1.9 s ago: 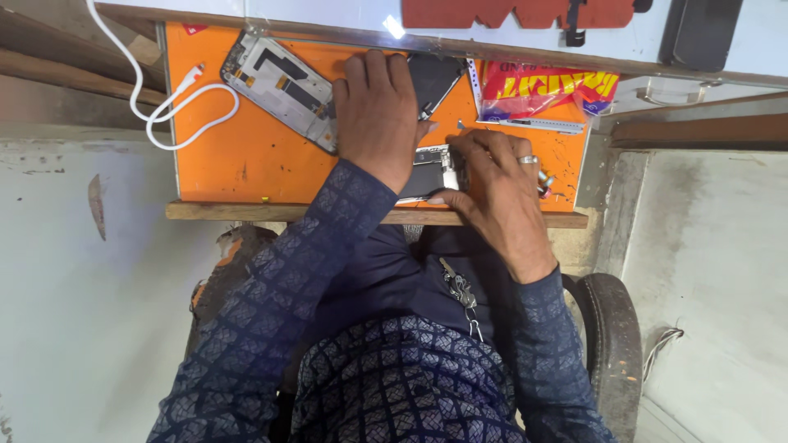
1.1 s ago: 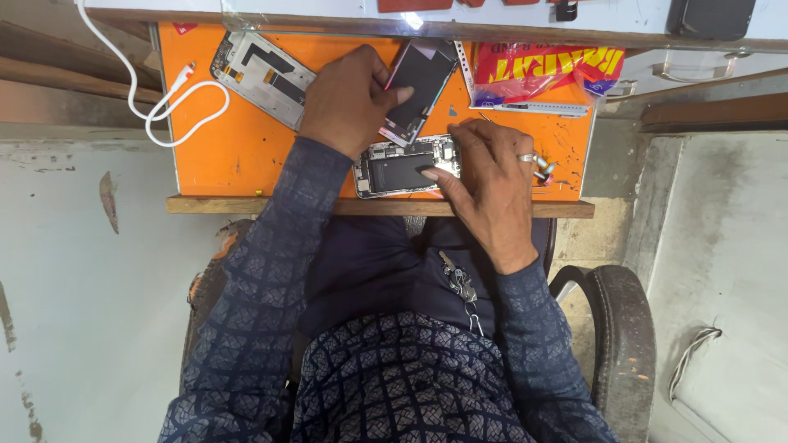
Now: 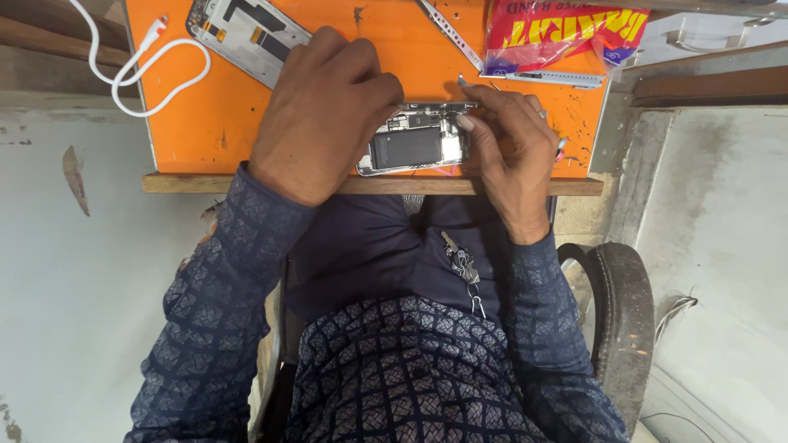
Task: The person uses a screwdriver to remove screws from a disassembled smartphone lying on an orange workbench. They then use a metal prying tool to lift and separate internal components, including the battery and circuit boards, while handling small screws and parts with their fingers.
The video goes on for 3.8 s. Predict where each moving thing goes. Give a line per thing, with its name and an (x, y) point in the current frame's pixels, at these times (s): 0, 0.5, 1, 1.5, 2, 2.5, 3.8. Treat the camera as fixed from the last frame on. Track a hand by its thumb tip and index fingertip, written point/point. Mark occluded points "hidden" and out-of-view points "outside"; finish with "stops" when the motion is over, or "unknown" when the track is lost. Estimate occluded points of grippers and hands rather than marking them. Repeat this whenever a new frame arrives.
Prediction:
left hand: (394, 113)/(389, 100) (395, 127)/(399, 104) (391, 130)/(404, 107) (386, 137)/(403, 113) (391, 135)/(405, 108) (396, 125)/(403, 104) (398, 118)/(403, 101)
right hand: (468, 121)/(472, 91) (470, 114)/(470, 98) (463, 154)/(465, 130) (446, 153)/(445, 126) (444, 152)/(441, 122) (443, 151)/(441, 119) (452, 147)/(446, 115)

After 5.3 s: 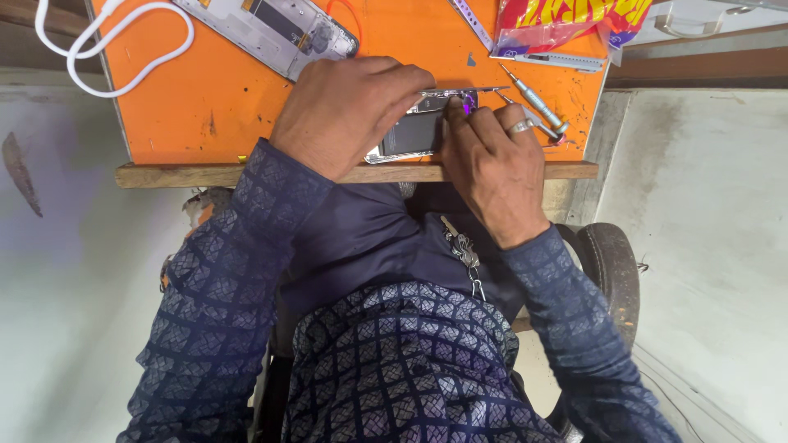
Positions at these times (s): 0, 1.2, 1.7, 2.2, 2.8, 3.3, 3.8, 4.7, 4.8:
black phone display panel: (446, 90) (442, 103) (442, 108) (442, 105) (438, 109) (442, 104) stops
left hand: (418, 104)/(421, 87) (403, 112)/(401, 91) (402, 126)/(398, 96) (402, 114)/(400, 94) (400, 123)/(403, 94) (398, 113)/(403, 92) stops
right hand: (453, 129)/(453, 102) (418, 153)/(414, 116) (412, 152)/(414, 119) (413, 154)/(412, 118) (412, 153)/(413, 117) (412, 148)/(410, 113) (410, 141)/(409, 121) (417, 144)/(411, 113) (417, 144)/(411, 113)

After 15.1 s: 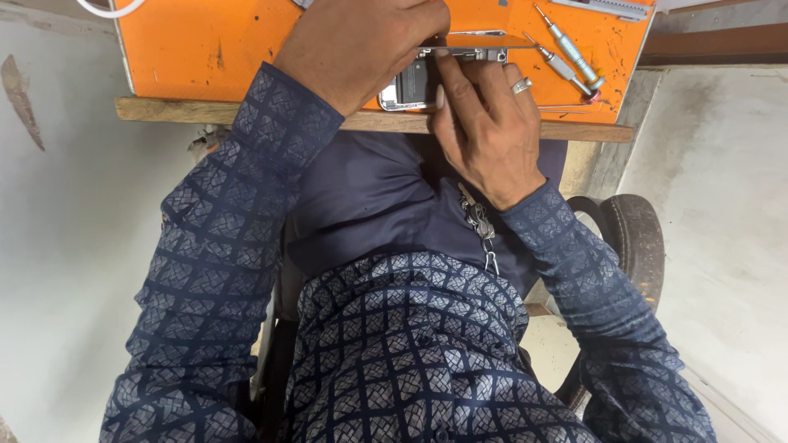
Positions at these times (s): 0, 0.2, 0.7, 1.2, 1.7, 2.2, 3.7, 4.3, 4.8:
left hand: (418, 40)/(419, 34) (414, 43)/(420, 35) (414, 45)/(421, 32) (420, 54)/(429, 29) (421, 45)/(425, 27) (419, 47)/(426, 27) (412, 50)/(427, 18) (415, 44)/(431, 14) (417, 45)/(436, 14)
right hand: (445, 94)/(442, 51) (443, 92)/(440, 49) (438, 93)/(438, 52) (422, 86)/(435, 65) (435, 92)/(430, 50) (433, 89)/(427, 52) (431, 86)/(426, 58) (438, 109)/(433, 67) (559, 61)/(575, 33)

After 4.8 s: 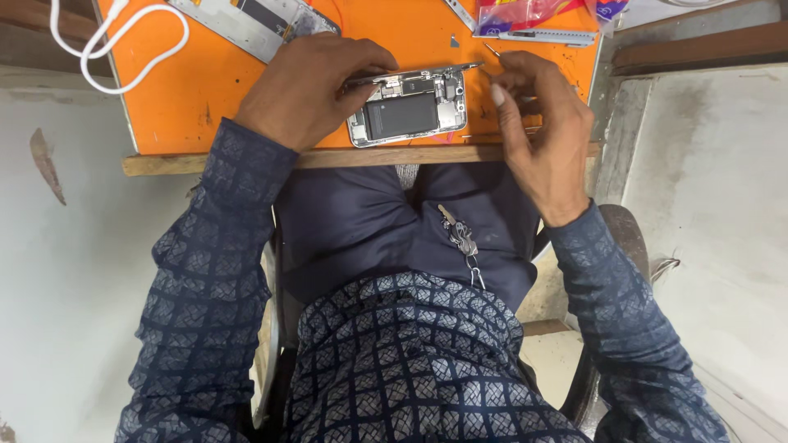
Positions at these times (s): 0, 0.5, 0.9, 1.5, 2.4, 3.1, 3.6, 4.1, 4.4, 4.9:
black phone display panel: (415, 74) (415, 66) (415, 63) (424, 59) (418, 55) (414, 51) (414, 49) (411, 50) (416, 47) (419, 48)
small metal bracket: hidden hidden hidden hidden hidden hidden hidden hidden (479, 87) (435, 84)
left hand: (372, 89)/(384, 62) (374, 84)/(387, 52) (373, 82)/(389, 50) (383, 77)/(394, 50) (377, 76)/(394, 40) (376, 66)/(389, 30) (381, 65)/(390, 24) (381, 66)/(393, 27) (385, 64)/(396, 26) (388, 64)/(397, 27)
right hand: (500, 92)/(508, 67) (485, 70)/(484, 51) (486, 63)/(485, 49) (488, 62)/(490, 47) unknown

